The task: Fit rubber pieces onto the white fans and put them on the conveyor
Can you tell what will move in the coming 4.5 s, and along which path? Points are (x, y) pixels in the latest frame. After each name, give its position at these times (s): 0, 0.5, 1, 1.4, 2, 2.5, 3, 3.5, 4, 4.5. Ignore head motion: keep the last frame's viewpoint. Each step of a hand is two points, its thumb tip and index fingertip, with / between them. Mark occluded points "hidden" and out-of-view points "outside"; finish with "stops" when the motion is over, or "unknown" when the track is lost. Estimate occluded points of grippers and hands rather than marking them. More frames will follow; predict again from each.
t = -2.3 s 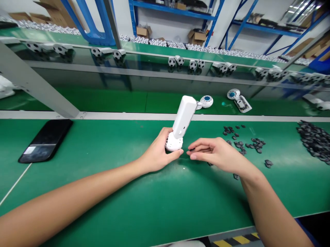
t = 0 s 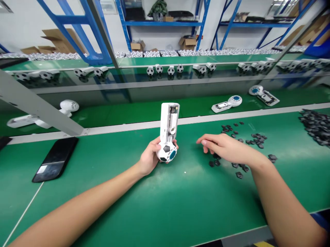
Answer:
white handheld fan: (169, 133) (139, 102) (122, 106) (167, 106) stops
white handheld fan: (64, 111) (64, 111) (64, 111) (80, 105) (189, 180) (175, 156) (172, 160) (172, 160) (169, 160) (169, 164)
black rubber piece: hidden hidden hidden hidden (214, 170) (193, 140) (185, 146) (182, 147) hidden hidden
left hand: (164, 146)/(175, 142) (140, 112)/(134, 111) (137, 112)/(129, 107) (99, 105)/(89, 101) (192, 153)/(207, 171) (189, 144)/(179, 135) (188, 147)/(179, 132) (190, 150)/(179, 134) (186, 144)/(180, 134) (189, 151)/(184, 140)
right hand: (202, 142)/(197, 146) (214, 155)/(218, 154) (201, 148)/(204, 150) (195, 144)/(193, 146) (221, 175)/(212, 177) (193, 141)/(196, 145) (185, 149)/(186, 152) (184, 148)/(188, 153) (188, 144)/(186, 147) (223, 141)/(222, 141)

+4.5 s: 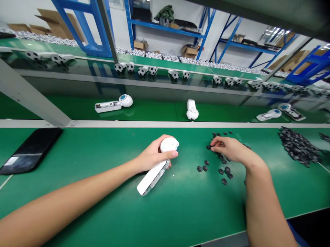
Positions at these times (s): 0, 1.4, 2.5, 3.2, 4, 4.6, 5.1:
white handheld fan: (159, 165) (157, 167) (156, 166) (161, 154) (172, 148) (165, 138) (167, 144)
black rubber piece: hidden (199, 168) (199, 151) (185, 151) (178, 155) hidden hidden
left hand: (180, 154)/(176, 143) (179, 154)/(175, 143) (171, 138)/(173, 143) (170, 141)/(169, 130) (183, 166)/(177, 136) (173, 142)/(170, 131) (175, 158)/(173, 132)
right hand: (212, 148)/(212, 148) (196, 165)/(202, 163) (197, 154)/(199, 152) (186, 152)/(185, 154) (173, 157)/(184, 162) (203, 144)/(204, 145) (197, 146)/(199, 147)

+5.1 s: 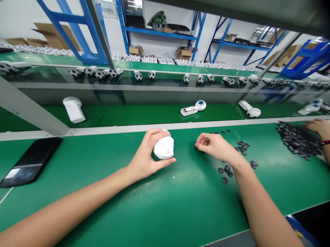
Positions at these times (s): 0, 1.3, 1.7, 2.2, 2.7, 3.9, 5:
white handheld fan: (164, 146) (163, 145) (164, 145) (165, 147) (162, 146) (162, 138) (164, 141)
black rubber piece: (196, 145) (188, 144) (171, 155) (171, 159) (167, 157) hidden hidden
left hand: (173, 160)/(170, 134) (172, 159)/(165, 136) (171, 163)/(167, 137) (176, 168)/(170, 142) (171, 160)/(166, 141) (167, 161)/(167, 145) (168, 156)/(169, 152)
right hand: (196, 146)/(198, 147) (189, 145)/(189, 147) (172, 158)/(174, 161) (168, 162)/(179, 165) (174, 159)/(166, 144) (174, 159)/(175, 162) (199, 141)/(200, 143)

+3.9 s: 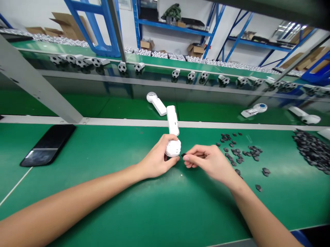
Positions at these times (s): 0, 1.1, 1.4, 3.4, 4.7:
white handheld fan: (173, 134) (178, 138) (177, 136) (135, 101) (195, 105)
left hand: (177, 158)/(178, 142) (179, 152)/(180, 149) (177, 152)/(178, 138) (136, 106)/(129, 107) (161, 136)/(163, 130)
right hand: (185, 156)/(185, 159) (210, 141)/(210, 143) (215, 149)/(217, 149) (223, 134)/(220, 137) (258, 156)/(251, 150)

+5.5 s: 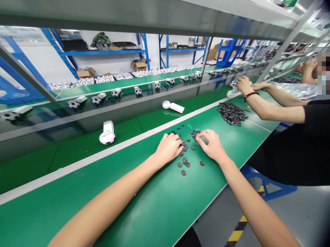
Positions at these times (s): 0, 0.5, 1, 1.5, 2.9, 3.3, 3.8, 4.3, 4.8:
small bunch of black rubber pieces: (187, 147) (187, 147) (181, 149) hidden (155, 168) (150, 167) (149, 167) (150, 168) (152, 168)
left hand: (184, 146)/(182, 146) (172, 148)/(170, 153) (128, 194)/(130, 198) (127, 189)/(128, 191) (134, 168)/(138, 162) (136, 168)/(138, 165) (129, 161)/(132, 158) (132, 164)/(136, 162) (140, 165)/(141, 162)
right hand: (199, 138)/(197, 139) (189, 143)/(191, 131) (170, 137)/(169, 128) (144, 167)/(139, 151) (144, 161)/(145, 160) (146, 164)/(146, 164) (147, 161)/(145, 162) (145, 156)/(143, 157) (141, 162)/(140, 161)

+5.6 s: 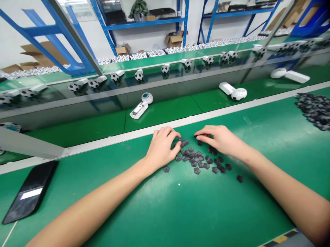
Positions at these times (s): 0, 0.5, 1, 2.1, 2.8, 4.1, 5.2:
white handheld fan: (9, 128) (9, 128) (9, 128) (9, 128) (9, 128) (90, 121) (117, 112)
small bunch of black rubber pieces: (197, 157) (199, 159) (189, 154) (197, 156) (204, 158) (197, 155) (197, 155)
left hand: (181, 143)/(181, 142) (189, 158)/(189, 156) (168, 133)/(168, 136) (172, 139)/(173, 140) (203, 165)/(198, 160) (120, 113)/(107, 103) (117, 120)/(109, 106)
right hand: (198, 137)/(193, 137) (200, 159)/(197, 161) (200, 160)/(199, 163) (215, 137)/(210, 138) (213, 161)/(214, 162) (219, 142)/(218, 141) (219, 148)/(217, 147)

